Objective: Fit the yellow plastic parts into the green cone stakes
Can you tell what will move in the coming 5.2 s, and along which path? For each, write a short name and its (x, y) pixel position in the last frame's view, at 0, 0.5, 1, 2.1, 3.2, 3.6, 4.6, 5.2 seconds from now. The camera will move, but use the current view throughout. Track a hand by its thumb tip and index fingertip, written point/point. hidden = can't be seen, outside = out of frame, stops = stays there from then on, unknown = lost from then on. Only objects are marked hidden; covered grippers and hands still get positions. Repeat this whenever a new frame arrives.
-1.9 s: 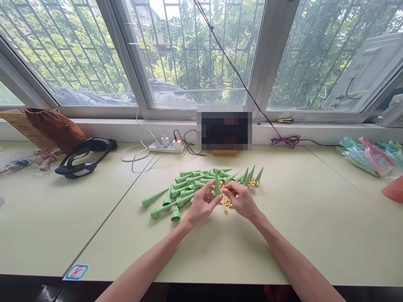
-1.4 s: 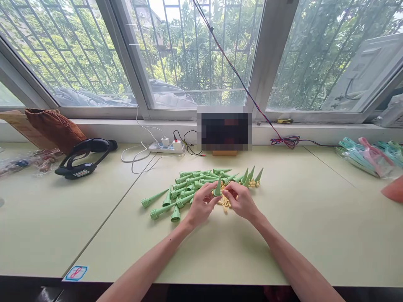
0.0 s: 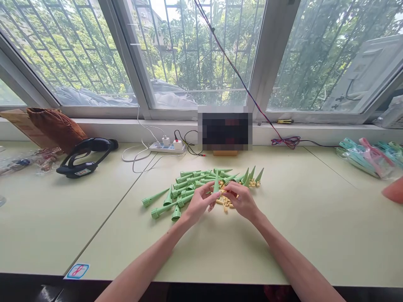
right hand: (224, 191)/(224, 196) (225, 191)/(228, 199) (225, 190)/(234, 201) (225, 190)/(223, 193) (224, 189)/(224, 195) (224, 190)/(222, 188) (224, 192)/(225, 197) (223, 188)/(226, 197)

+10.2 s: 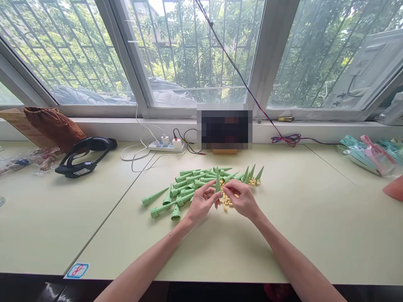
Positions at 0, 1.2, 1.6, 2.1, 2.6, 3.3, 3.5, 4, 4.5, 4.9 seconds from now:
green cone stake: (218, 184) (218, 183) (219, 184) (219, 184) (219, 184) (224, 191) (224, 192) (222, 195) (214, 199) (214, 197)
left hand: (222, 193)/(220, 181) (221, 192)/(221, 179) (221, 193)/(223, 179) (220, 194)/(223, 179) (220, 193)/(222, 179) (225, 199)/(226, 184) (225, 199)/(227, 184) (225, 202)/(225, 197) (220, 201)/(222, 195) (219, 196)/(220, 193)
right hand: (225, 188)/(224, 194) (223, 192)/(222, 193) (222, 195)/(220, 195) (222, 195)/(221, 197) (221, 194)/(222, 195) (228, 185)/(225, 180) (228, 184)/(224, 181) (226, 185)/(224, 183) (228, 188)/(228, 194) (226, 197)/(231, 203)

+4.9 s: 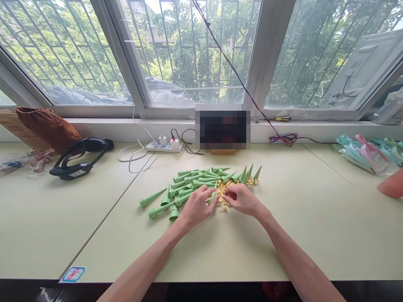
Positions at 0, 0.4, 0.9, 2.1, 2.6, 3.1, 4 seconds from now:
green cone stake: (212, 197) (213, 196) (213, 195) (213, 196) (213, 197) (215, 194) (212, 185)
small yellow plastic peg: (224, 209) (223, 210) (220, 194) (225, 182) (228, 181) (228, 181) (220, 188)
left hand: (218, 196)/(218, 193) (217, 192)/(213, 203) (218, 193)/(220, 196) (217, 192)/(218, 195) (218, 197)/(222, 195) (217, 190)/(220, 187) (214, 185)/(211, 177)
right hand: (225, 196)/(229, 202) (227, 211)/(228, 210) (223, 195)/(225, 200) (227, 184)/(227, 186) (229, 180)/(230, 183) (230, 181)/(229, 183) (223, 188)/(222, 189)

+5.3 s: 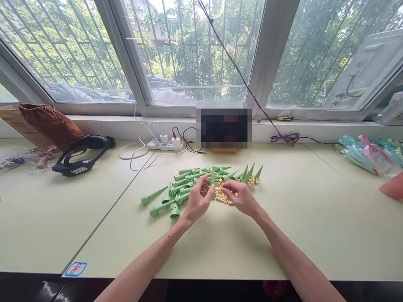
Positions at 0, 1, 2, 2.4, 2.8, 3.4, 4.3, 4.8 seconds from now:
right hand: (222, 189)/(221, 192) (220, 191)/(220, 190) (222, 189)/(226, 199) (221, 193)/(220, 191) (222, 191)/(224, 198) (222, 189)/(222, 196) (223, 187)/(228, 202) (221, 191)/(220, 192)

